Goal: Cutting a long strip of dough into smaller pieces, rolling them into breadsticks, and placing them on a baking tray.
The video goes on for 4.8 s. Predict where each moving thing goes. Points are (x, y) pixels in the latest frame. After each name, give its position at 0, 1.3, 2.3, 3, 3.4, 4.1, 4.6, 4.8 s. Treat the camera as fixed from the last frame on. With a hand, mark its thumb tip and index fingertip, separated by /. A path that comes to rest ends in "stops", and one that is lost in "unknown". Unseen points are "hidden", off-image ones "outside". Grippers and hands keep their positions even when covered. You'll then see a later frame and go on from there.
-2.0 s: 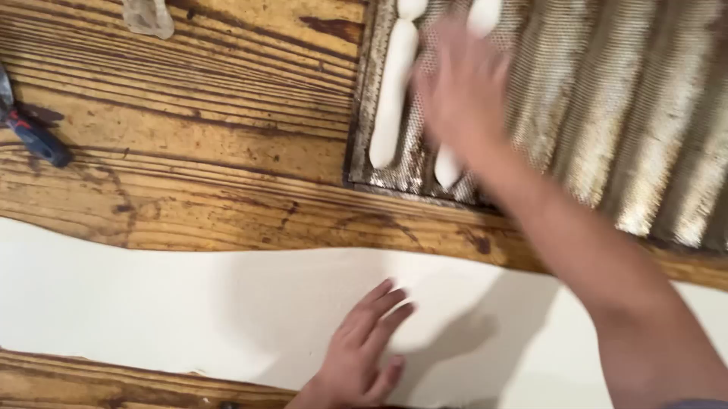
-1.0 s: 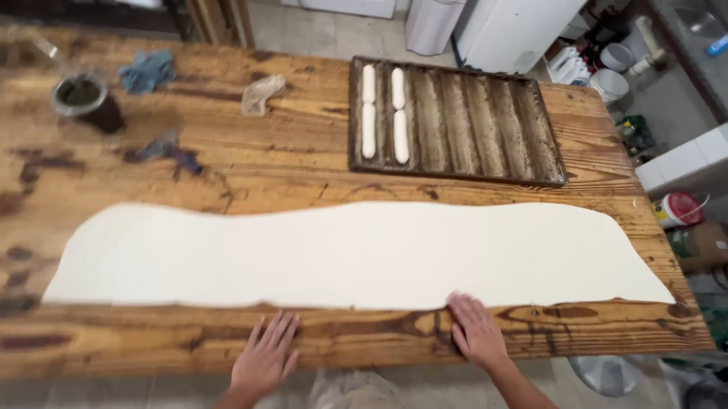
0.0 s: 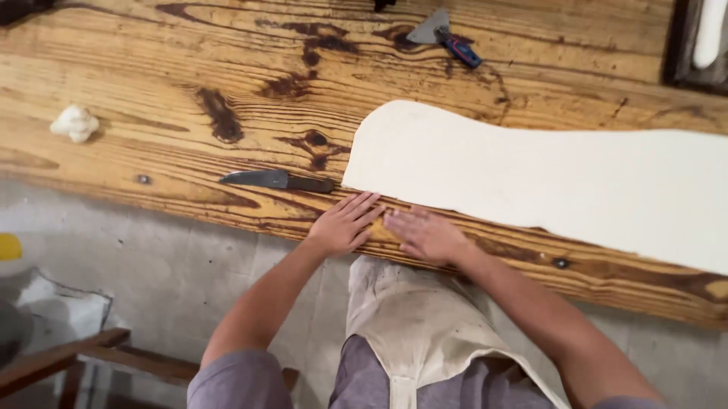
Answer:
long dough sheet: (637, 193) (623, 200) (658, 199) (657, 195) (661, 201) (696, 199) (707, 203) (711, 200)
left hand: (372, 233)/(385, 207) (414, 189)/(429, 162) (533, 235)/(557, 220) (593, 245)/(624, 242) (627, 240)/(655, 223) (724, 263)/outside outside outside
right hand: (396, 247)/(384, 225) (533, 177)/(561, 156) (644, 189)/(674, 168) (715, 200)/outside outside outside outside outside

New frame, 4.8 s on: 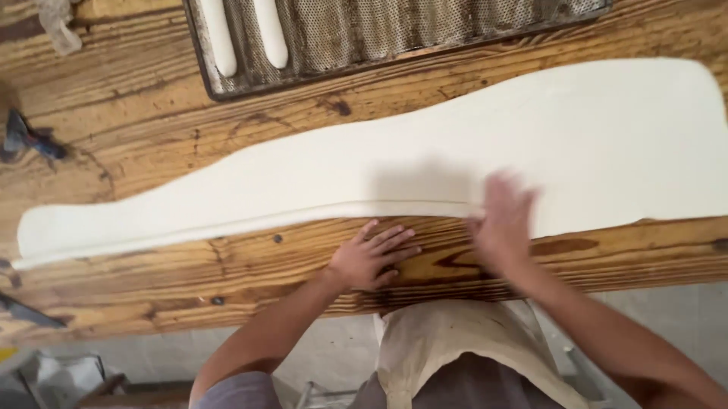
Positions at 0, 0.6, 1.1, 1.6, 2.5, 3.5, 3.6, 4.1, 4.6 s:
long dough sheet: (381, 170) (391, 173) (391, 164) (364, 173) (312, 188) (232, 213) (210, 216) (179, 227) (172, 228)
left hand: (399, 271)/(418, 250) (483, 250)/(502, 224) (549, 228)/(574, 201) (601, 216)/(617, 169) (343, 232)/(318, 217) (111, 238)/(76, 232) (107, 243)/(74, 234) (71, 243)/(30, 256) (40, 236)/(2, 240)
right hand: (462, 216)/(489, 178) (557, 181)/(588, 142) (580, 216)/(588, 180) outside (623, 179)/(644, 140) (221, 265)/(211, 237) (195, 262)/(186, 230) (150, 273)/(123, 256) (128, 268)/(101, 247)

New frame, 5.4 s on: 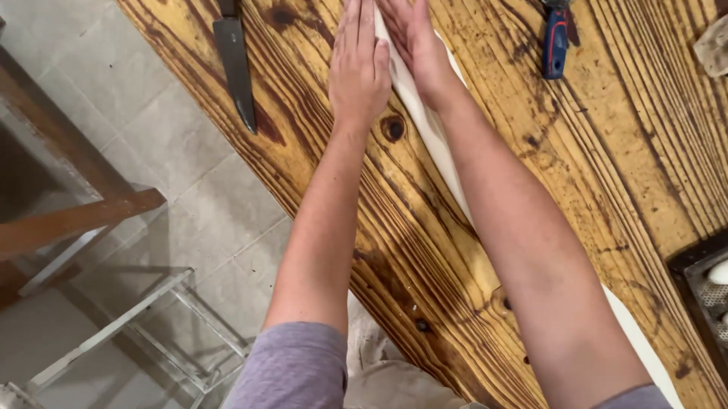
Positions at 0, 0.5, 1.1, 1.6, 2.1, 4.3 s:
long dough sheet: (620, 335) (620, 358) (594, 351) outside (605, 374) (566, 313)
dark kitchen knife: (230, 34) (230, 34) hidden hidden hidden (280, 138)
left hand: (379, 38)/outside (353, 52)/(356, 60) (494, 335)/(485, 297) outside outside (319, 123)/(312, 102)
right hand: outside (571, 280)/(508, 244) outside outside outside (493, 339)/(490, 327)

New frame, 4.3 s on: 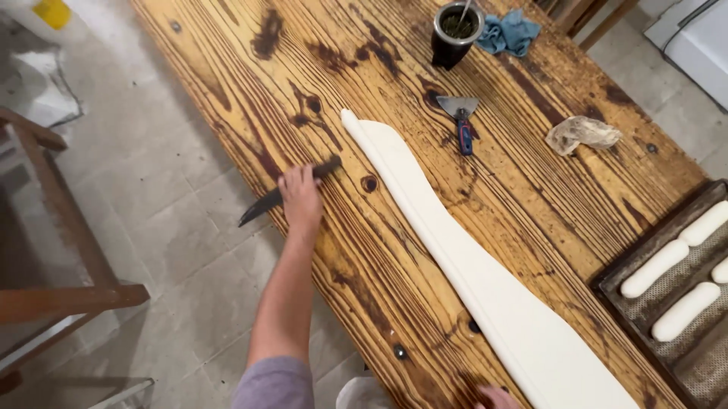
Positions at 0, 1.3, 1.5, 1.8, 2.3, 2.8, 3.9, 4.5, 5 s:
dark kitchen knife: (289, 192) (391, 150) (380, 136) (395, 157) (496, 303) outside outside outside outside
left hand: (318, 179)/(315, 166) (377, 161)/(361, 138) (377, 162)/(362, 138) (379, 159)/(361, 137) (383, 177)/(372, 154) (494, 373)/(492, 342) outside outside outside
right hand: (476, 393)/(472, 380) (401, 162)/(386, 138) (395, 155)/(377, 129) (421, 173)/(390, 147) (556, 346)/(500, 300) outside outside outside unknown

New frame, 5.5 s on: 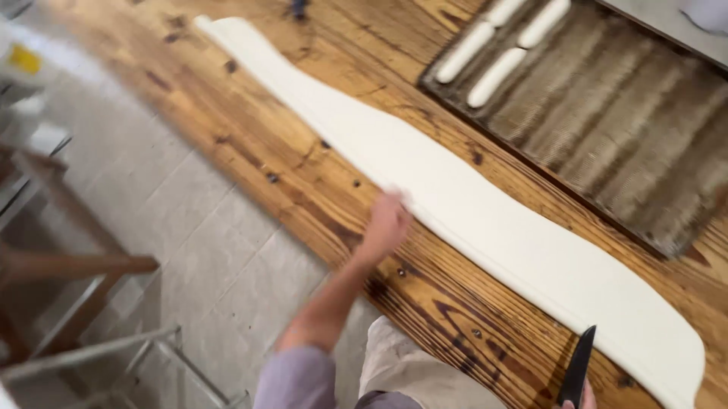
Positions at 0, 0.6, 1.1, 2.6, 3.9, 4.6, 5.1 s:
dark kitchen knife: (574, 381) outside (632, 375) (462, 296) (365, 196) (260, 155) (292, 107)
left hand: (405, 214)/(402, 212) (536, 360)/(560, 345) (528, 369)/(545, 350) (371, 230)/(381, 224) (310, 146)/(307, 123) (222, 121)/(228, 119) (254, 73)/(252, 44)
right hand: (567, 397)/(586, 371) outside (637, 393)/(642, 381) (450, 300)/(478, 278) (350, 202)/(376, 194) (263, 165)/(289, 153) (307, 127)/(300, 110)

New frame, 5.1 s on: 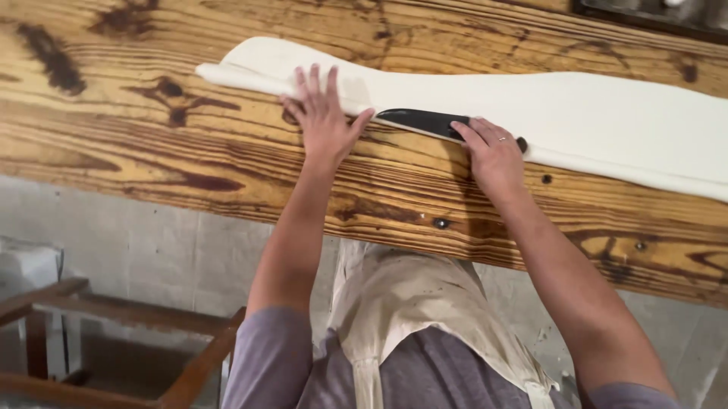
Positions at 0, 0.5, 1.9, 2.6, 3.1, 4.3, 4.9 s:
dark kitchen knife: (449, 127) (407, 137) (226, 145) (114, 101) stops
short tapered dough piece: hidden (232, 73) outside outside outside outside hidden
rolled dough rope: hidden hidden (406, 120) (406, 120) (412, 120) (378, 189) (371, 194)
left hand: (373, 108)/(333, 64) (304, 113)/(288, 83) outside (330, 151)/(334, 114) (342, 123)/(335, 98) (366, 237)/(367, 190) (370, 224)/(372, 179)
right hand: (476, 142)/(456, 125) (402, 151)/(399, 163) (238, 172)/(233, 146) (417, 191)/(434, 163) (462, 148)/(464, 138) (389, 225)/(404, 195) (407, 222)/(425, 193)

